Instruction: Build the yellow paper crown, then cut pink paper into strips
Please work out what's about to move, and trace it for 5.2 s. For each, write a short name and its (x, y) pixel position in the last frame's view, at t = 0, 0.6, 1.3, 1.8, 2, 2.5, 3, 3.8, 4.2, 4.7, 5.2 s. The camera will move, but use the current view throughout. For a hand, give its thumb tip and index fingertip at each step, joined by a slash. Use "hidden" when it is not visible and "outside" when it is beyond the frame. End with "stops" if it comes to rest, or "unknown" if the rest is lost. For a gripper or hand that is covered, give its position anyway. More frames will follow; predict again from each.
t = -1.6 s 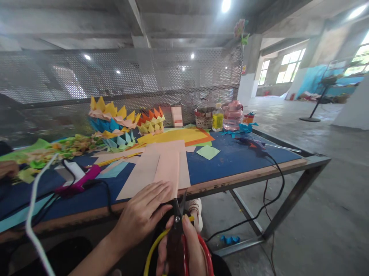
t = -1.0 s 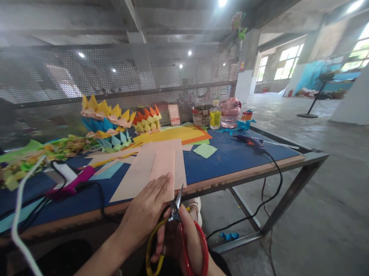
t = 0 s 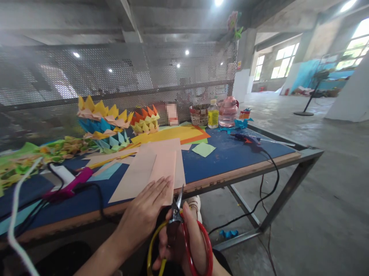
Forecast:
scissors with red and yellow handles: (176, 228) (175, 225) (183, 219) (184, 234) (183, 241) (177, 222) (177, 218) (172, 228) (169, 230) (172, 218) (173, 217)
folded pink paper: (163, 175) (163, 175) (164, 176) (164, 177) (164, 177) (164, 177) (163, 178) (160, 184) (158, 185) (159, 186) (157, 190)
left hand: (161, 204)/(174, 182) (159, 202)/(174, 183) (159, 205)/(174, 186) (162, 207)/(171, 184) (160, 204)/(171, 182) (159, 205)/(172, 185) (150, 208)/(170, 184) (148, 210)/(167, 188) (142, 212)/(164, 190) (144, 212)/(166, 192) (138, 215)/(160, 189)
right hand: (186, 200)/(164, 217) (187, 198)/(162, 216) (191, 194)/(171, 209) (193, 207)/(170, 224) (191, 215)/(169, 233) (183, 195)/(162, 215) (183, 197)/(158, 225) (181, 210)/(147, 238) (177, 210)/(145, 243) (180, 203)/(145, 234) (183, 199)/(148, 232)

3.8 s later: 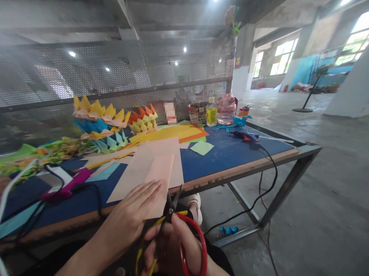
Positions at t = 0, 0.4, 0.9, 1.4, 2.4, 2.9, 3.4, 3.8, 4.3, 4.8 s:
scissors with red and yellow handles: (170, 227) (168, 229) (170, 217) (171, 215) (174, 216) (173, 214) (175, 212) (174, 209) (176, 213) (175, 208)
folded pink paper: (158, 182) (155, 184) (157, 185) (155, 189) (156, 189) (156, 190) (156, 191) (156, 194) (154, 201) (153, 201)
left hand: (146, 209)/(165, 187) (140, 211)/(162, 189) (142, 211)/(163, 191) (137, 214)/(158, 188) (154, 211)/(166, 184) (155, 218)/(166, 186) (151, 213)/(165, 187) (153, 222)/(165, 191) (147, 205)/(163, 182) (149, 199)/(168, 184)
right hand: (179, 208)/(145, 237) (175, 208)/(143, 241) (177, 201)/(143, 233) (181, 197)/(146, 231) (186, 197)/(154, 230) (186, 195)/(153, 227) (185, 192)/(158, 226) (184, 189)/(161, 224) (186, 192)/(157, 230) (185, 188)/(153, 221)

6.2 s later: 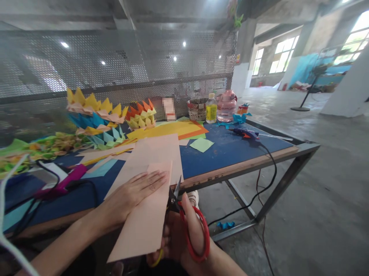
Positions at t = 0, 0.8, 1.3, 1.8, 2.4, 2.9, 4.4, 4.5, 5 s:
scissors with red and yellow handles: (176, 210) (174, 207) (174, 203) (175, 203) (178, 209) (176, 211) (174, 205) (174, 205) (175, 209)
folded pink paper: (148, 209) (146, 210) (145, 210) (144, 214) (142, 224) (145, 223) (142, 226) (140, 227) (143, 223)
left hand: (150, 199)/(167, 179) (148, 197)/(165, 180) (148, 199)/(165, 182) (149, 203)/(167, 184) (149, 210)/(166, 186) (146, 199)/(166, 183) (145, 207)/(165, 189) (146, 208)/(164, 188) (147, 204)/(164, 185)
right hand: (185, 191)/(160, 227) (183, 187)/(153, 225) (183, 183)/(155, 221) (182, 183)/(159, 219) (184, 187)/(162, 225) (182, 190)/(160, 228) (181, 185)/(156, 223) (182, 185)/(155, 224) (179, 187)/(150, 221)

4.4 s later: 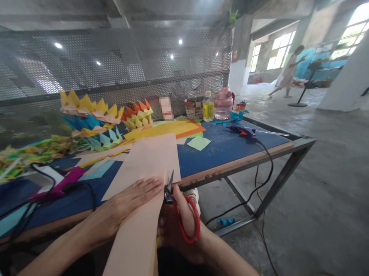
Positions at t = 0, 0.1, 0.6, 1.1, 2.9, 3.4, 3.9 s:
scissors with red and yellow handles: (172, 203) (172, 203) (173, 207) hidden (197, 219) (206, 218) hidden
folded pink paper: (140, 225) (138, 226) (141, 223) (141, 223) hidden (163, 160) (157, 165)

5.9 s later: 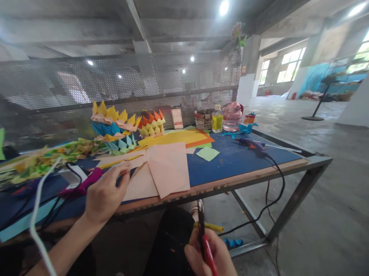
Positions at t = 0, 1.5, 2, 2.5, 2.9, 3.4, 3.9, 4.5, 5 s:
scissors with red and yellow handles: (204, 236) (200, 227) (198, 230) (196, 234) (194, 237) (193, 232) (192, 225) (182, 226) (185, 226)
folded pink paper: (170, 169) (175, 174) (174, 175) (174, 176) (174, 176) (174, 176) (174, 174) (170, 176) (170, 176)
pink paper strip: (134, 167) (138, 181) stops
left hand: (128, 172)/(130, 167) (169, 201)/(178, 187) (174, 200)/(177, 185) (174, 201)/(178, 185) (174, 201)/(177, 185) (175, 204)/(178, 185) (178, 196)/(183, 179) (168, 200)/(182, 183) (168, 199)/(182, 182)
right hand: (186, 241)/(190, 245) (200, 222)/(182, 232) unknown

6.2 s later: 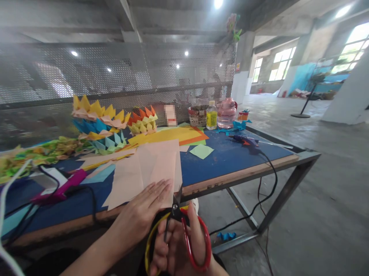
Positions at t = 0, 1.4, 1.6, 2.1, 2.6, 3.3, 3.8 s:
folded pink paper: (161, 177) (161, 185) (160, 190) (159, 191) (159, 192) (159, 191) (155, 203)
left hand: (158, 205)/(173, 187) (154, 217)/(172, 197) (142, 212)/(166, 192) (150, 200)/(173, 184) (152, 200)/(173, 184) (151, 202)/(173, 186) (150, 210)/(169, 188)
right hand: (191, 203)/(158, 233) (196, 202)/(164, 237) (197, 202)/(164, 236) (194, 203)/(164, 236) (195, 196)/(163, 230) (196, 195)/(166, 228) (192, 204)/(162, 243)

